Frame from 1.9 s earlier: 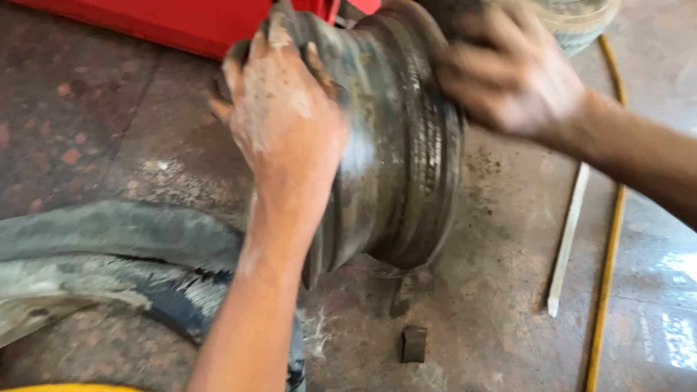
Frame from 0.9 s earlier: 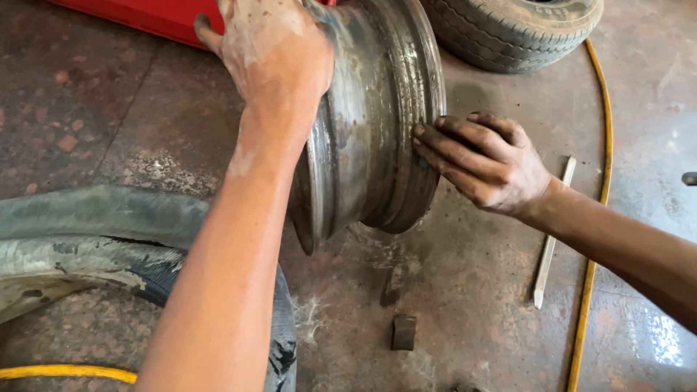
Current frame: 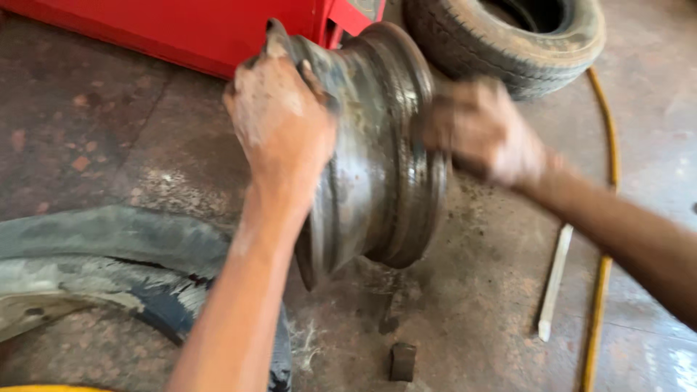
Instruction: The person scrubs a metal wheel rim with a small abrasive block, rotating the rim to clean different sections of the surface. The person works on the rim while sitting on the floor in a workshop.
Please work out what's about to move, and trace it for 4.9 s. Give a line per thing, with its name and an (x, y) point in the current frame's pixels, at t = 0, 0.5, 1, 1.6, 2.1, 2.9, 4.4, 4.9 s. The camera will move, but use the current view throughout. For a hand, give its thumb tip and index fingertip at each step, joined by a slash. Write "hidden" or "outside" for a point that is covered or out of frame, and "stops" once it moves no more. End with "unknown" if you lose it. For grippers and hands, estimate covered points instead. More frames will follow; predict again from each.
metal wheel rim: (359, 152) (360, 148) (365, 137) (371, 179) (356, 167) (357, 168) (352, 160) (343, 167)
small abrasive block: (420, 131) (413, 88) (516, 172) (436, 158) (429, 179) (410, 120) (394, 54) (406, 100)
left hand: (318, 78)/(273, 27) (303, 62)/(282, 35) (315, 117)/(268, 67) (317, 151)/(268, 107) (299, 57)/(280, 51) (295, 62)/(277, 68) (289, 74)/(263, 67) (292, 65)/(262, 41)
right hand: (435, 129)/(413, 120) (415, 87)/(399, 73) (524, 176)/(501, 154) (476, 146)/(435, 144) (455, 150)/(414, 165) (441, 116)/(404, 111) (415, 102)/(396, 80) (426, 106)/(400, 106)

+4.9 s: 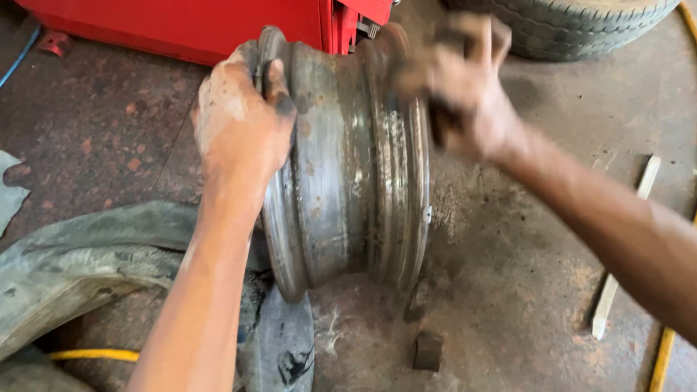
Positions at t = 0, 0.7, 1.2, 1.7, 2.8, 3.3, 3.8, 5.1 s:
metal wheel rim: (343, 163) (340, 161) (343, 162) (343, 161) (351, 147) (350, 146) hidden (347, 154)
small abrasive block: (401, 87) (400, 76) (400, 149) (390, 64) hidden hidden (429, 241) (386, 86)
left hand: (276, 68)/(248, 48) (272, 62)/(243, 51) (273, 63)/(248, 54) (270, 38)/(244, 42) (275, 41)/(259, 40) (270, 23)/(267, 33) unknown
right hand: (427, 89)/(392, 95) (420, 102)/(393, 79) (402, 128)/(386, 127) (408, 71)/(381, 79) (417, 89)/(400, 91) (418, 157)/(381, 157) (459, 261)/(425, 250) (383, 90)/(400, 80)

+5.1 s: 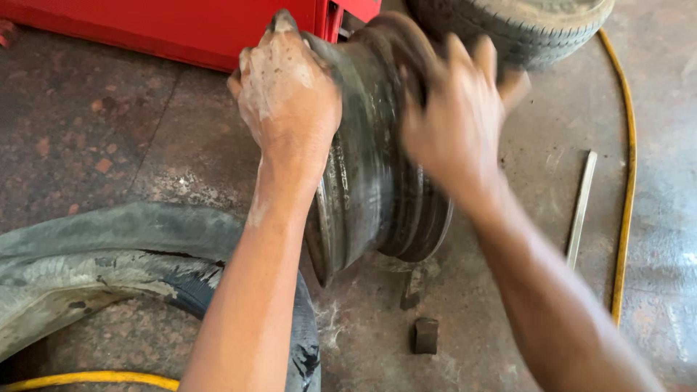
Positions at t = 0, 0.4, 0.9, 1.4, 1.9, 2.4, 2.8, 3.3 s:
metal wheel rim: (370, 150) (371, 143) (379, 144) (373, 141) (377, 136) (381, 142) (389, 155) (383, 148)
small abrasive block: (416, 85) (407, 59) (395, 33) (432, 128) (415, 88) (394, 53) (376, 27) hidden
left hand: (308, 50)/(291, 26) (307, 55)/(283, 25) (300, 38)/(284, 18) (305, 34)/(287, 23) (307, 30)/(294, 19) (314, 42)/(294, 24) (320, 56)/(287, 16) (313, 40)/(295, 22)
right hand: (417, 88)/(427, 80) (406, 60)/(406, 43) (402, 35)/(395, 24) (424, 133)/(427, 113) (412, 106)/(435, 85) (399, 71)/(400, 26) (370, 59)/(376, 35) unknown

